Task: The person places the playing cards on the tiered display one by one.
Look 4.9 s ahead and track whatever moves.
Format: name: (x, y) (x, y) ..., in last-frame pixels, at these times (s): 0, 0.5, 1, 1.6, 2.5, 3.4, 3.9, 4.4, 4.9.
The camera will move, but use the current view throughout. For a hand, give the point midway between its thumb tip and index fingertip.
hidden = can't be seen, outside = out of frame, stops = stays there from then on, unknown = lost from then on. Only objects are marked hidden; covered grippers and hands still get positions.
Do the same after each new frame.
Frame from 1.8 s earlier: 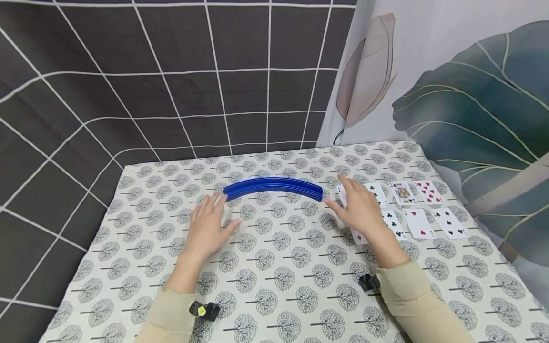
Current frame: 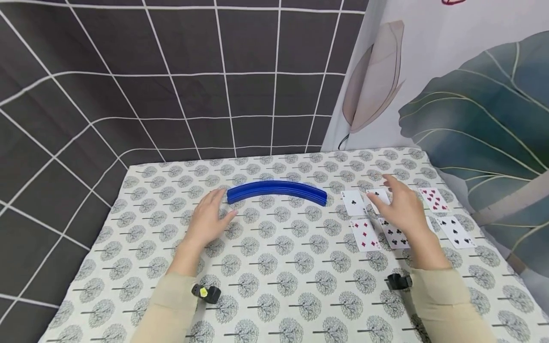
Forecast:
right hand: (383, 183) (390, 182) (397, 182) (406, 183) (418, 184) (425, 186) (433, 188) (436, 188) (438, 190)

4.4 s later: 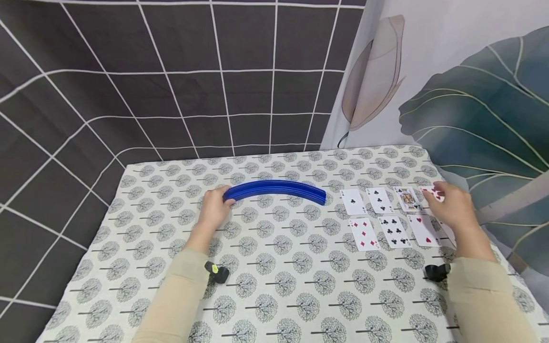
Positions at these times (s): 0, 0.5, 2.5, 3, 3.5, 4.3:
right hand: (437, 187) (438, 188) (439, 199) unknown

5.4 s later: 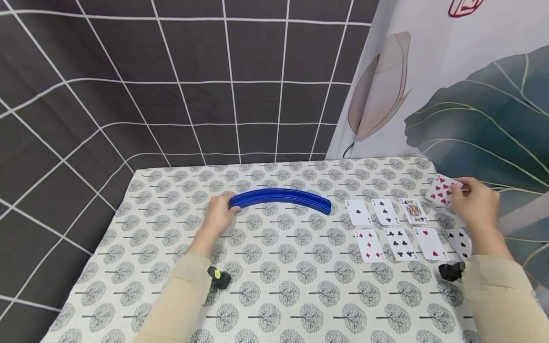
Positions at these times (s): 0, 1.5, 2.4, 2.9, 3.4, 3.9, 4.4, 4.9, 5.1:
eight of hearts playing card: (443, 191) (399, 178) (381, 175) (368, 174) (358, 175) (348, 174) (341, 175) (333, 177) (329, 177)
right hand: (463, 183) (420, 169) (398, 166) (385, 167) (372, 166) (363, 166) (355, 167) (347, 168) (343, 167)

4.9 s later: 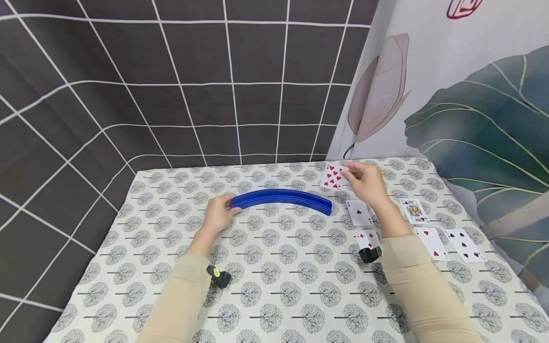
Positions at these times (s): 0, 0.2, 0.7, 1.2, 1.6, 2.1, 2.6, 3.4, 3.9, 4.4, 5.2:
eight of hearts playing card: (334, 177) (330, 177) (319, 178) (308, 179) (300, 179) (289, 181) (282, 180) (268, 181) (260, 184) (253, 186) (246, 187)
right hand: (347, 169) (343, 168) (332, 170) (320, 171) (311, 172) (299, 172) (291, 172) (276, 174) (269, 176) (261, 179) (253, 179)

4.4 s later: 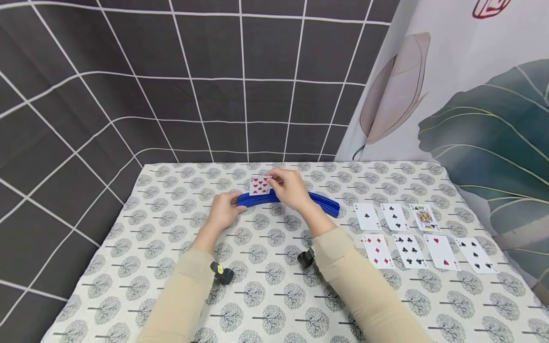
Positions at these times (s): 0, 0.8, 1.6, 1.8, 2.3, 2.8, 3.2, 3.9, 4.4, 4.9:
right hand: (269, 178) (261, 178) (261, 179) (262, 177) (269, 176) (286, 175) (297, 177) (316, 182) (325, 182) (339, 180)

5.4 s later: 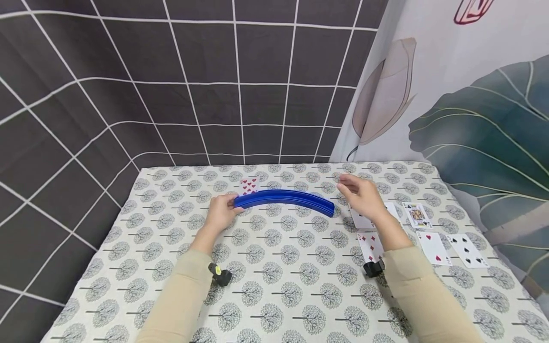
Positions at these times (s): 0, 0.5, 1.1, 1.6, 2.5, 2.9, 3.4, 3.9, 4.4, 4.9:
right hand: (343, 181) (352, 184) (360, 188) (369, 191) (382, 194) (390, 196) (400, 198) (409, 201) (416, 204) (423, 207)

